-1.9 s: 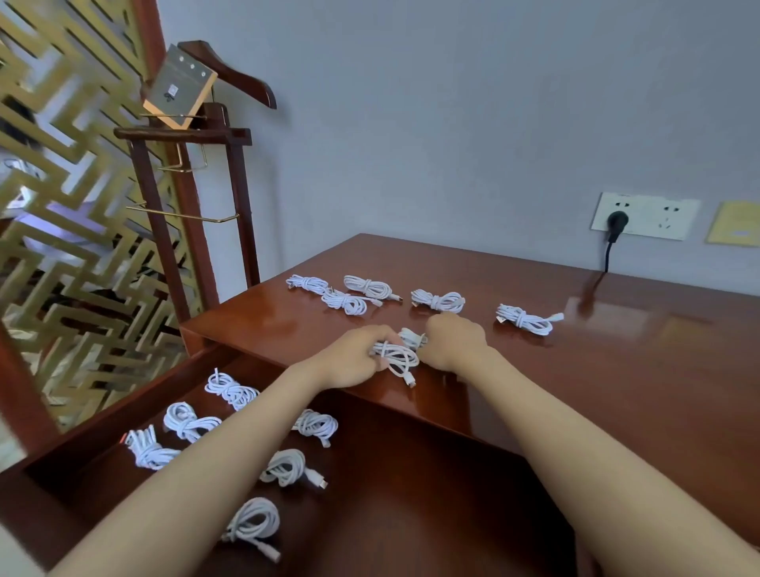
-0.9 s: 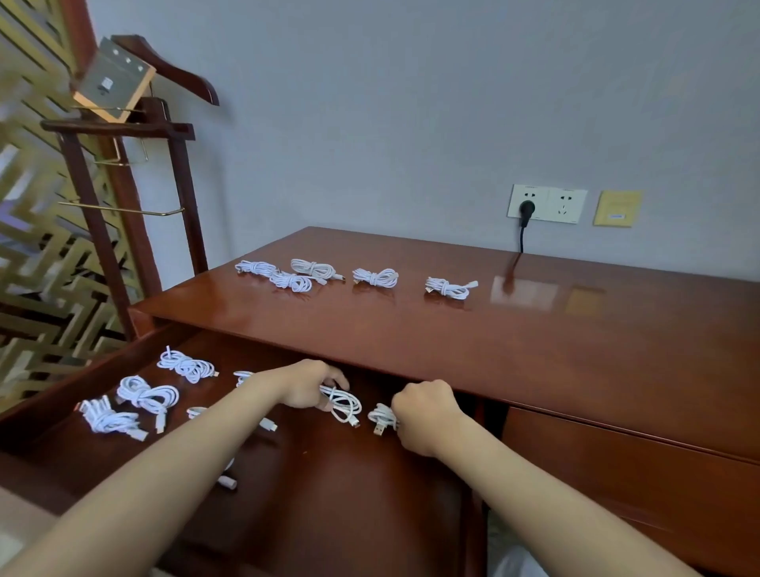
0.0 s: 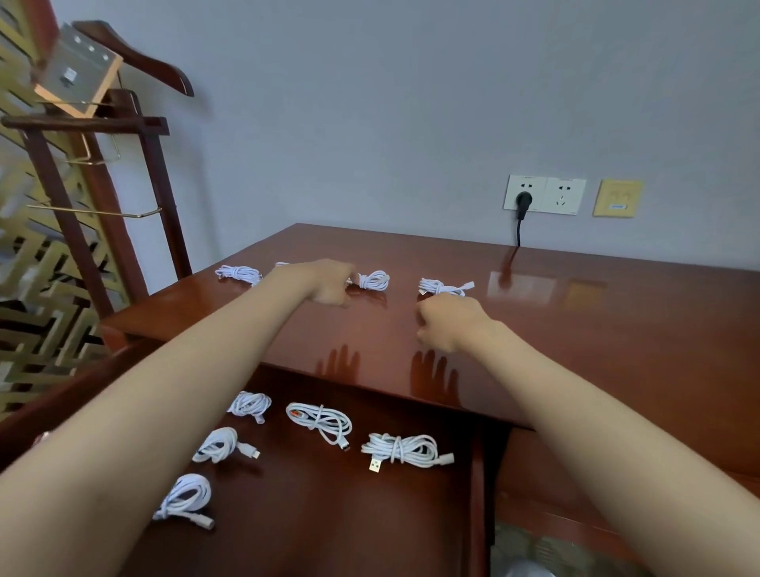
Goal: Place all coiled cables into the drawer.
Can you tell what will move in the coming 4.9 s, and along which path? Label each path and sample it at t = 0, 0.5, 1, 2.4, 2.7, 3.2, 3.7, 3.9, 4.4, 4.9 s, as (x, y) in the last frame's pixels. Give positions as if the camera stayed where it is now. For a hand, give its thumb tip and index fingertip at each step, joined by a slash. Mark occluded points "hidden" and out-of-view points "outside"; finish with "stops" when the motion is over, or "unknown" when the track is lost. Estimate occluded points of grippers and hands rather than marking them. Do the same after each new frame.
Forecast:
coiled white cable: (370, 281) (376, 280) (376, 286) (299, 461) (296, 470) stops
coiled white cable: (443, 288) (442, 286) (439, 297) (391, 499) stops
coiled white cable: (275, 288) (275, 288) (275, 288) (275, 288) (275, 288) (275, 288) (283, 291) (283, 292) (277, 300) (267, 315)
coiled off-white cable: (300, 273) (300, 273) (300, 273) (300, 273) (300, 273) (300, 273) (295, 272) (293, 270) (296, 267) (307, 296)
left hand: (348, 298)/(356, 280) (358, 296)/(357, 271) (364, 287)/(368, 264) (298, 482)/(312, 462) (291, 447)/(317, 427) (275, 290)/(284, 278) (265, 300)/(278, 270) (265, 299)/(278, 273) (262, 300)/(259, 290) (256, 317)/(260, 306)
right hand: (421, 324)/(426, 315) (431, 313)/(425, 273) (434, 308)/(438, 283) (389, 521)/(391, 495) (367, 451)/(361, 438) (321, 298)/(321, 302) (301, 282)/(315, 255) (293, 270)/(316, 259) (299, 285)/(291, 282) (311, 302)/(327, 286)

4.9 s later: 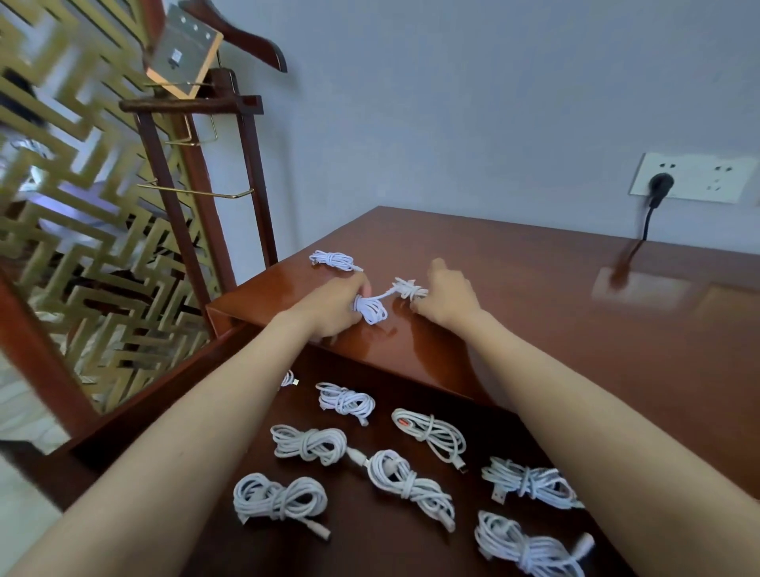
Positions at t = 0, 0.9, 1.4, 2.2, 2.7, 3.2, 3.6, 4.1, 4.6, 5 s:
coiled white cable: (368, 309) (379, 521) (381, 525) (381, 525) (381, 525) (381, 525) (381, 525) (381, 525) (381, 525) hidden
coiled off-white cable: (410, 290) outside outside stops
coiled white cable: (334, 259) (334, 259) (334, 259) (334, 259) (349, 268) (370, 290) (336, 365) (323, 451) (304, 569) (304, 569)
wooden drawer with ring pull: (356, 488) (356, 488) (356, 488) (356, 488) (356, 488) (356, 488) (356, 488) (356, 488) (356, 488) (367, 453)
left hand: (360, 312)/(365, 300) (372, 549)/(393, 522) (375, 509)/(404, 485) (334, 276)/(347, 255) (334, 265)/(342, 260) (365, 301)/(374, 289) (344, 394)/(367, 356) unknown
right hand: (416, 298)/(432, 281) outside/(469, 521) (484, 544)/(467, 506) (391, 293)/(387, 301) (392, 286)/(385, 289) (382, 295)/(390, 268) (367, 383)/(366, 370) unknown

